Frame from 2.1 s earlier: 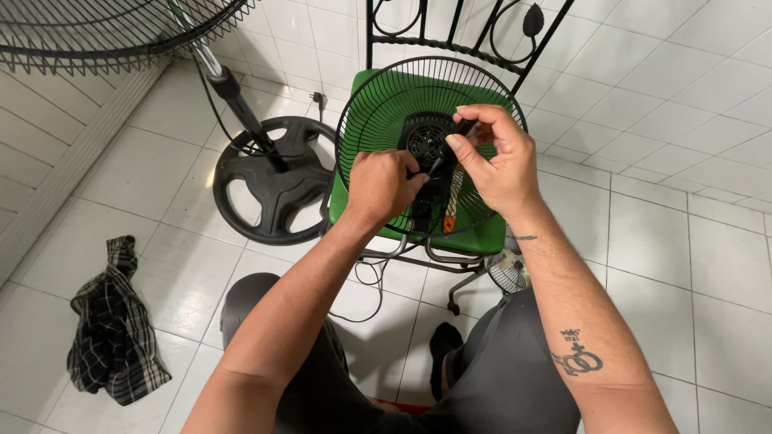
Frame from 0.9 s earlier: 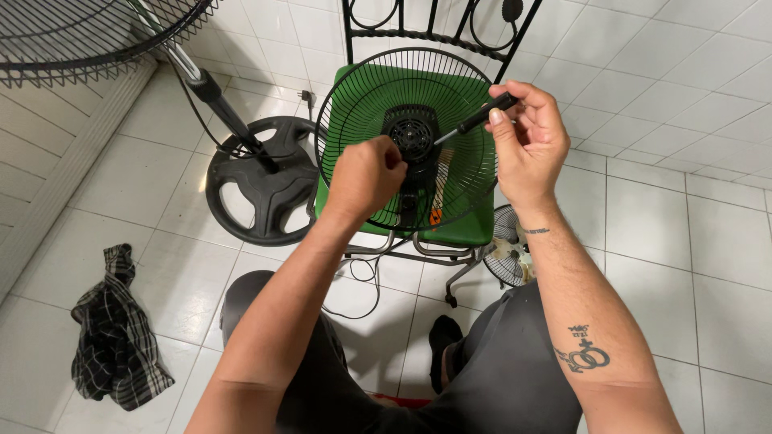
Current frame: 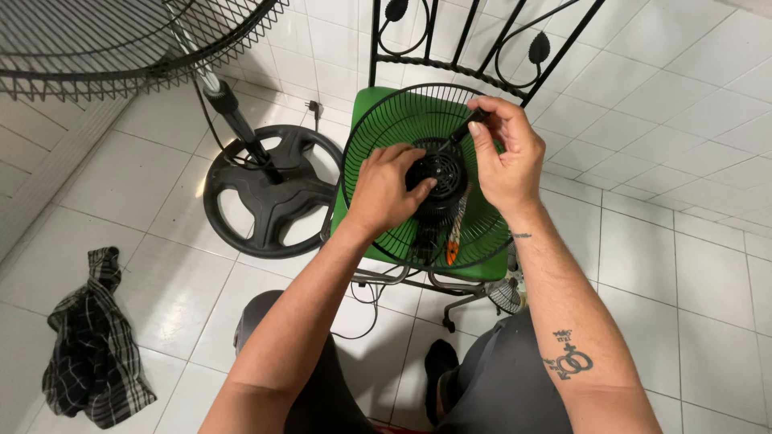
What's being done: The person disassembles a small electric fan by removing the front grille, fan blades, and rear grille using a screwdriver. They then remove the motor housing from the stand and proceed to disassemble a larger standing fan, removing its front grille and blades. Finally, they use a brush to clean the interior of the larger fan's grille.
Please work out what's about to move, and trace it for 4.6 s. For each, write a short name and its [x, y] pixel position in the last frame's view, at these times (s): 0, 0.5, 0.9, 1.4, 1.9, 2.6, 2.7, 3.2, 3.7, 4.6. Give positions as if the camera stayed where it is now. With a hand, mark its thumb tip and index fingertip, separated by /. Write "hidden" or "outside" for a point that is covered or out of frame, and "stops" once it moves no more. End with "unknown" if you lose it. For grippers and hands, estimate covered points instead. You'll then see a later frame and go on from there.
black-handled screwdriver: [460, 134] [467, 131] [466, 123] [454, 128] [458, 147] [456, 122] [456, 118] [455, 119] [453, 118] [450, 128]
small black wire rear fan grille: [434, 175] [446, 153] [456, 144] [450, 149] [468, 185] [449, 184] stops
left hand: [431, 184]/[421, 152] [444, 190]/[433, 153] [444, 188]/[432, 150] [443, 189]/[433, 151] [455, 202]/[444, 166] [453, 136]/[453, 129] [457, 131]/[456, 119] [452, 142]/[456, 123] [457, 141]/[447, 127] [458, 149]/[454, 129]
right hand: [474, 123]/[480, 103] [483, 126]/[493, 105] [479, 123]/[488, 103] [456, 127]/[467, 111] [464, 96]/[470, 135] [439, 118]/[466, 107] [442, 118]/[467, 108] [448, 122]/[452, 94] [445, 116]/[453, 95] [452, 119]/[446, 101]

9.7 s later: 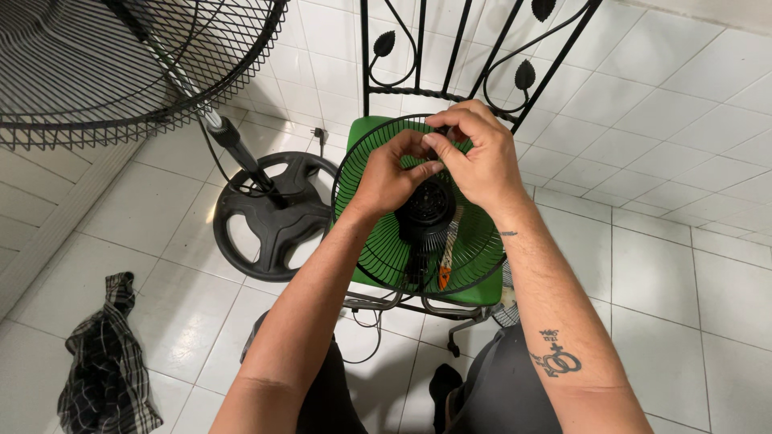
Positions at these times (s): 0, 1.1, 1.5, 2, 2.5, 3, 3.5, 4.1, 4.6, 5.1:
black-handled screwdriver: [435, 142] [433, 145] [432, 146] [484, 122] [529, 122] [555, 138] [535, 214] [579, 199] [671, 229] [643, 299]
small black wire rear fan grille: [425, 201] [425, 201] [425, 201] [425, 201] [425, 201] [425, 201] [429, 195] [469, 171] [589, 153] [610, 223]
left hand: [436, 168]/[429, 148] [416, 169]/[425, 160] [426, 179]/[425, 166] [430, 195]/[433, 173] [468, 230]/[488, 209] [430, 176]/[432, 150] [360, 168]/[357, 165] [360, 136]/[370, 142] [505, 209]/[509, 186] [588, 217]/[592, 200]
right hand: [431, 139]/[433, 121] [437, 136]/[432, 113] [435, 134]/[432, 113] [504, 106]/[519, 85] [551, 104]/[567, 84] [583, 108]/[584, 88] [492, 168]/[487, 168] [547, 145]/[538, 145] [673, 170]/[662, 168] [657, 262]/[651, 261]

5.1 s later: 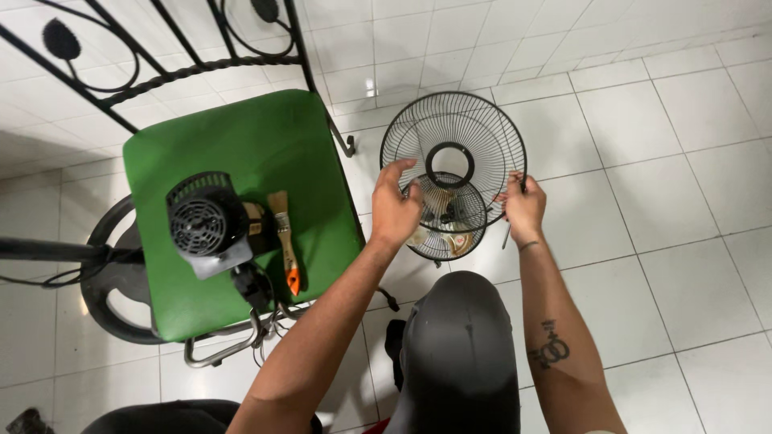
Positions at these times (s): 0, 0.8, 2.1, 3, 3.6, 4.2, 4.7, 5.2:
black-handled screwdriver: [513, 217] [475, 241] [487, 160] [262, 204] [208, 253] [275, 279] [290, 277] [299, 269]
small black wire rear fan grille: [452, 160] [437, 197] [431, 214] stops
left hand: [413, 181]/[411, 160] [408, 217]/[409, 210] [436, 176]/[437, 162] [106, 328]/[106, 315] [171, 287]/[141, 256] [203, 307]/[172, 272] [225, 310]/[221, 301] [230, 314]/[228, 304]
right hand: [512, 176]/[507, 175] [475, 214]/[473, 215] [478, 154]/[485, 143] [239, 157]/[244, 150] [217, 241]/[224, 220] [284, 265]/[290, 257] [306, 270]/[311, 265] [310, 254]/[307, 251]

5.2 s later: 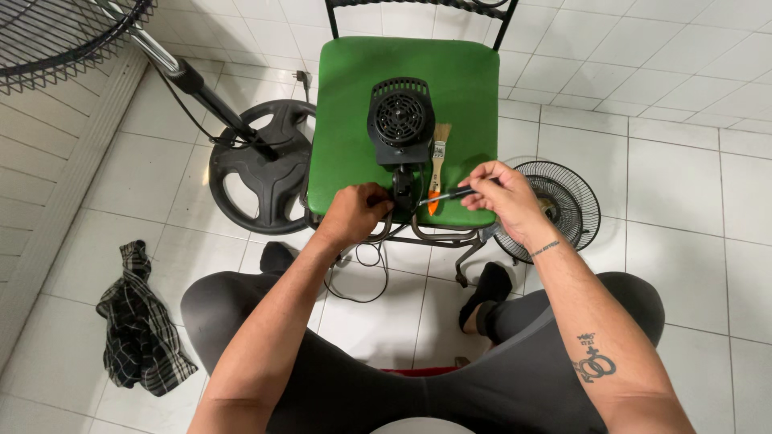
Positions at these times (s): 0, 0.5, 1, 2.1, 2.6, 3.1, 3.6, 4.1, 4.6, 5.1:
black-handled screwdriver: [460, 192] [459, 209] [453, 156] [453, 203] stops
paintbrush with orange-tipped handle: [437, 169] [440, 168] [441, 113] stops
right hand: [476, 181]/[475, 178] [435, 171]/[451, 170] [449, 117]/[458, 129] [458, 208]/[456, 200] [460, 204]/[455, 202] [459, 205]/[451, 202] [447, 206]/[450, 196] [442, 213]/[455, 199] [444, 214]/[450, 197] [437, 216]/[441, 198]

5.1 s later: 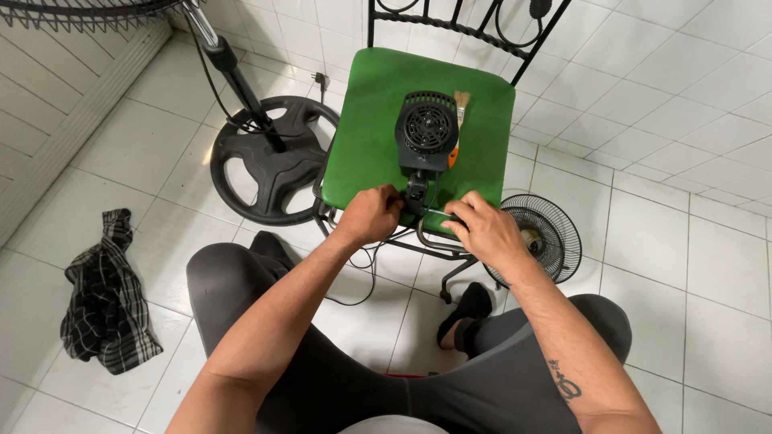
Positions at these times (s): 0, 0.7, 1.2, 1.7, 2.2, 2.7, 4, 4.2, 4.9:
black-handled screwdriver: [457, 217] [456, 219] [457, 216] [458, 217] [459, 216] [469, 209] [464, 213] [464, 214] [477, 211]
right hand: [445, 227]/[451, 212] [444, 228]/[442, 212] [448, 225]/[446, 210] [447, 226]/[444, 209] [461, 214]/[465, 203] [489, 194]/[493, 198] [465, 220]/[470, 209] [461, 225]/[468, 208] [467, 209]/[468, 208]

